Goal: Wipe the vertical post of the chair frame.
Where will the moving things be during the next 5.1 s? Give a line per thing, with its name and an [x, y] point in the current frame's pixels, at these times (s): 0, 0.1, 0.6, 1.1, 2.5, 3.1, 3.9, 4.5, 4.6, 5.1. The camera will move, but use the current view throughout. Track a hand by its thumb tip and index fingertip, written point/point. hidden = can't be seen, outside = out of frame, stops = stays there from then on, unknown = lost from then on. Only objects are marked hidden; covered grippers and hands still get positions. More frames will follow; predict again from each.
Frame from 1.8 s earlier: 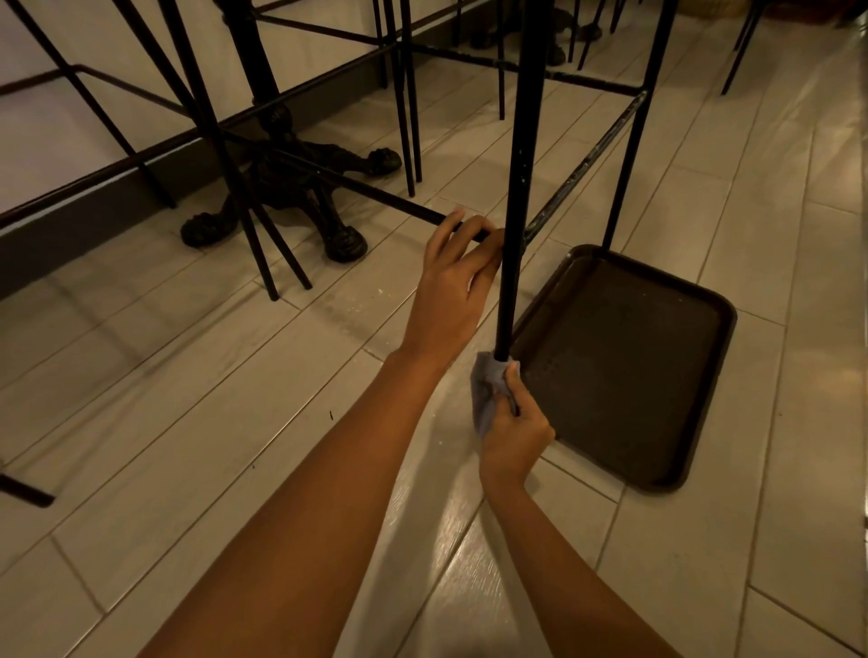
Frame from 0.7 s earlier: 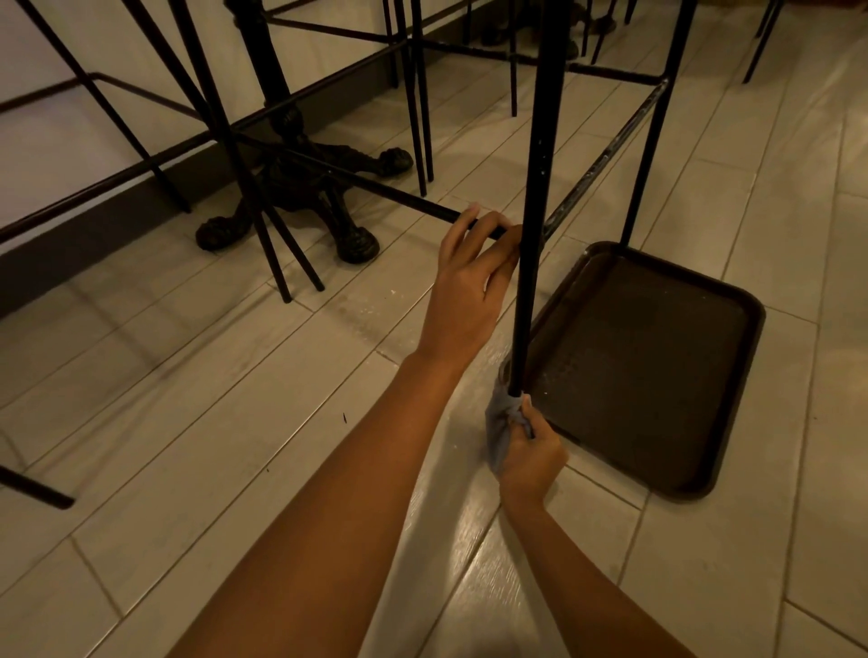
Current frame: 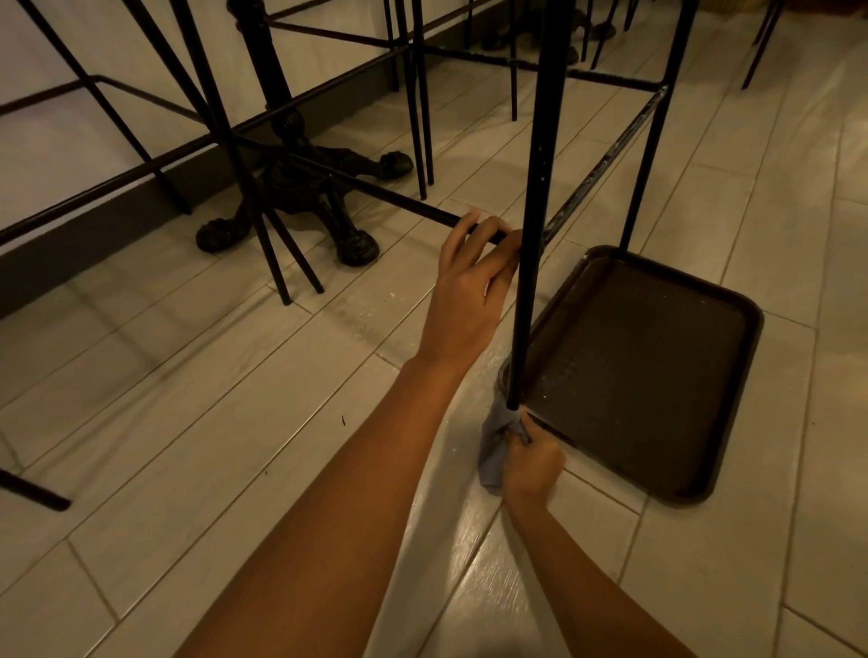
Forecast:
grey cleaning cloth: [496, 444] [495, 447] [495, 449] [496, 453] [512, 359] [545, 295] [578, 287] [571, 214] [566, 215] [565, 225]
left hand: [512, 256]/[519, 233] [513, 257]/[519, 232] [512, 256]/[519, 229] [514, 255]/[521, 230] [511, 259]/[520, 231] [535, 262]/[519, 234] [496, 282]/[508, 241] [516, 292]/[503, 242] [516, 292]/[504, 246] [509, 317]/[500, 251]
right hand: [521, 430]/[522, 416] [520, 435]/[518, 423] [515, 431]/[505, 428] [509, 431]/[501, 421] [532, 337]/[534, 311] [562, 288]/[559, 251] [608, 275]/[586, 251] [543, 232]/[529, 221] [554, 238]/[541, 214] [590, 203]/[570, 181]

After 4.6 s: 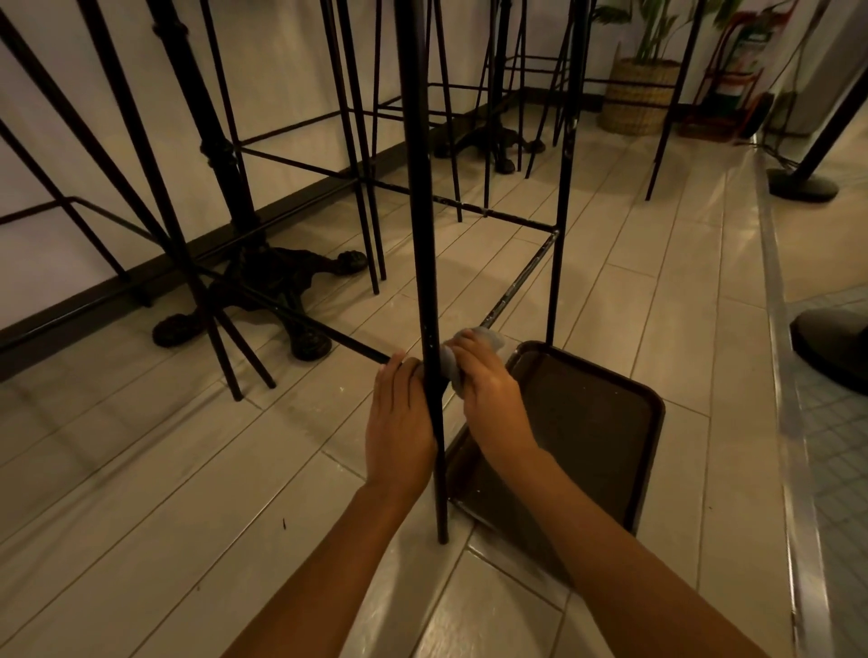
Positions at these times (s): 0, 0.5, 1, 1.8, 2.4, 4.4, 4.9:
grey cleaning cloth: [465, 353] [460, 366] [432, 342] [422, 356] [451, 382] [473, 335] [469, 344]
left hand: [431, 412]/[420, 373] [428, 432]/[418, 376] [437, 415]/[422, 359] [435, 410]/[422, 366] [437, 423]/[429, 370] unknown
right hand: [456, 372]/[446, 351] [477, 351]/[463, 331] [448, 324]/[451, 300] [441, 338]/[434, 322] [463, 378]/[451, 361] [482, 351]/[461, 337] [469, 346]/[446, 353]

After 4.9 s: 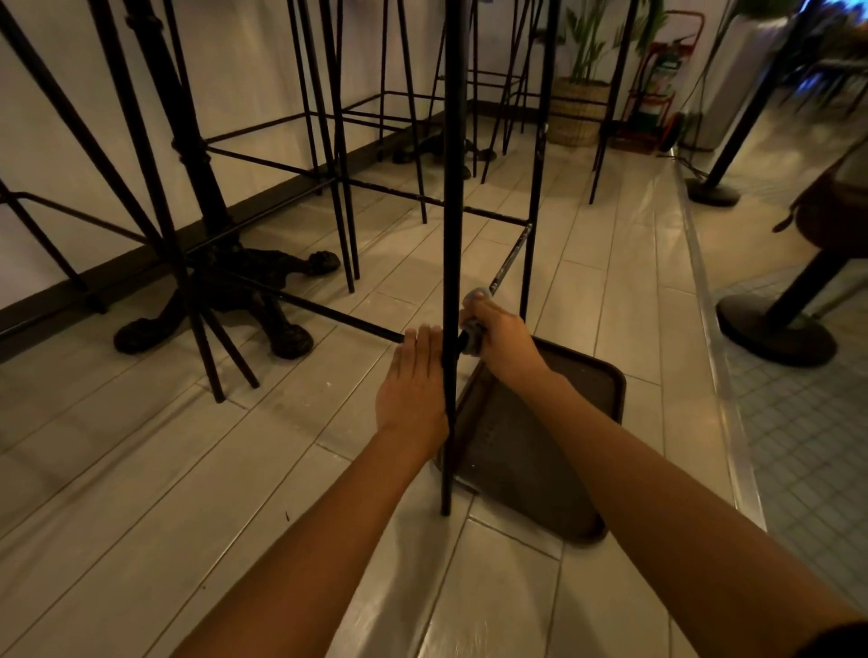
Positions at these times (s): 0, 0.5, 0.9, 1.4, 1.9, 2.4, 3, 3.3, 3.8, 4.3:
grey cleaning cloth: [475, 320] [475, 308] [484, 293] [484, 300] [489, 288] [498, 274] [504, 265] [506, 258] [513, 249] [518, 241]
right hand: [473, 323]/[454, 330] [468, 328]/[460, 340] [475, 325]/[465, 305] [490, 305]/[472, 295] [498, 300]/[481, 282] [502, 285]/[491, 268] [498, 276]/[491, 269] [503, 273]/[493, 263] [519, 264]/[502, 249] [519, 256]/[506, 249]

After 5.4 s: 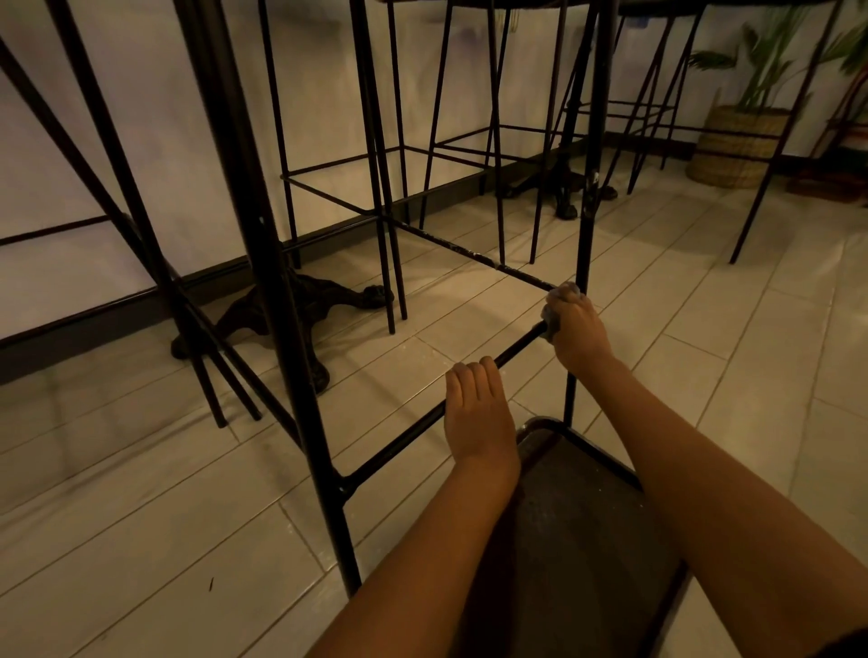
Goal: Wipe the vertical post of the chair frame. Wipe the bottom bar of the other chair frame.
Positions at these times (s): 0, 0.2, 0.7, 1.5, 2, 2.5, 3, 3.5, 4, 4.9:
grey cleaning cloth: [557, 309] [553, 314] [551, 318] [537, 330] [559, 310] [542, 329] [529, 354] [632, 333] outside outside
left hand: [498, 413]/[476, 345] [501, 413]/[476, 345] [497, 407]/[478, 346] [497, 410]/[482, 344] [494, 413]/[480, 349] [492, 413]/[477, 350] [521, 408]/[492, 330] [623, 303]/[611, 308] outside outside
right hand: [545, 329]/[543, 316] [536, 340]/[539, 335] [536, 339]/[538, 331] [528, 356]/[523, 319] [540, 332]/[553, 303] [524, 349]/[527, 327] [534, 366]/[519, 331] [644, 306]/[644, 297] outside outside

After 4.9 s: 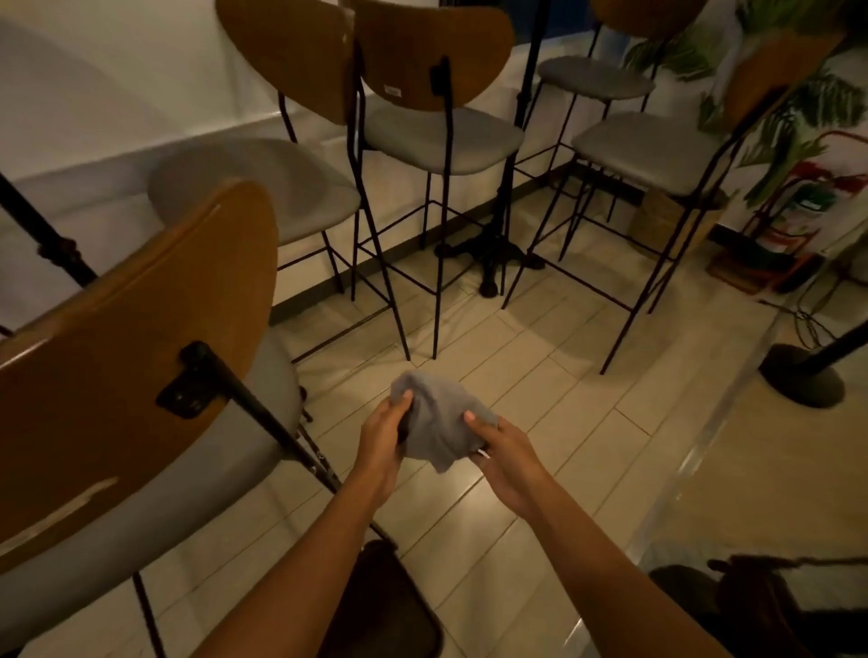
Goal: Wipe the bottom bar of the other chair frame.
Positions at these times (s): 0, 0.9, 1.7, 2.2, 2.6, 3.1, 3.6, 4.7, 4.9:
grey cleaning cloth: [438, 419] [394, 326] [358, 428] [343, 442] [333, 438] [309, 413] [285, 403] [278, 410] [278, 408]
left hand: [414, 396]/[422, 395] [388, 321]/[353, 324] [344, 443]/[334, 431] [335, 448]/[329, 437] [322, 441]/[315, 430] [320, 459]/[305, 454] stops
right hand: [464, 415]/[458, 410] [399, 307]/[394, 295] [361, 416]/[346, 402] [343, 447]/[329, 434] [336, 438]/[324, 431] [317, 412]/[305, 403] [291, 402]/[283, 394] [281, 414]/[275, 418] [281, 410]/[274, 413]

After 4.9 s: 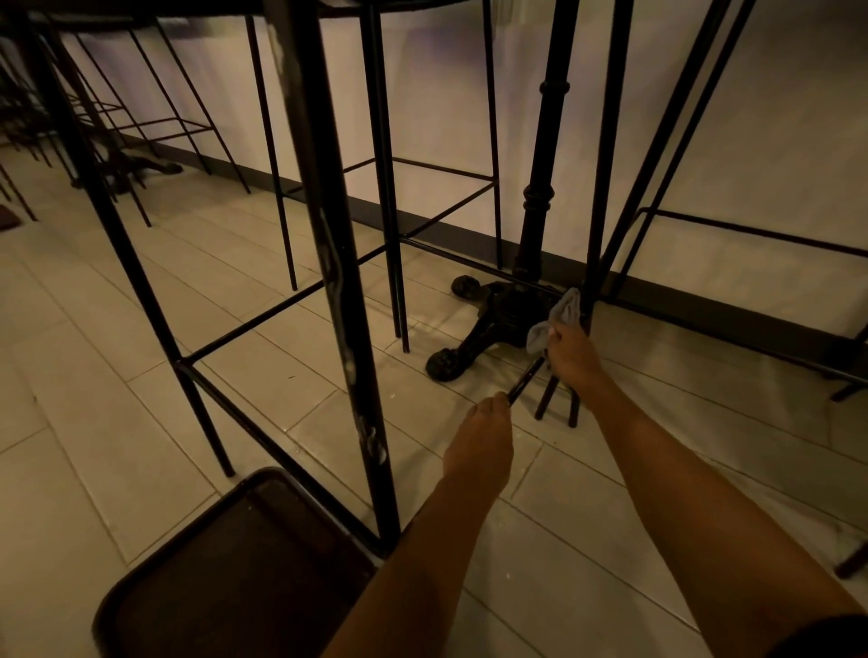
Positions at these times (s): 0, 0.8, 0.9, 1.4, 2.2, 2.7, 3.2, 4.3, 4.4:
grey cleaning cloth: [553, 323] [533, 355] [543, 342] [514, 375] [519, 370] [512, 377] [504, 387] [518, 404] [521, 408]
left hand: [499, 428]/[502, 391] [499, 424]/[502, 387] [500, 423]/[502, 387] [499, 420]/[502, 388] [507, 406]/[478, 360] [503, 409]/[469, 368] [476, 445]/[471, 426] [519, 428]/[500, 372] [507, 418]/[501, 381]
right hand: [553, 325]/[544, 325] [548, 352]/[536, 351] [552, 341]/[540, 335] [532, 368]/[517, 362] [535, 368]/[516, 360] [532, 373]/[509, 365] [526, 398]/[507, 384] [553, 375]/[529, 346] [557, 386]/[525, 354]

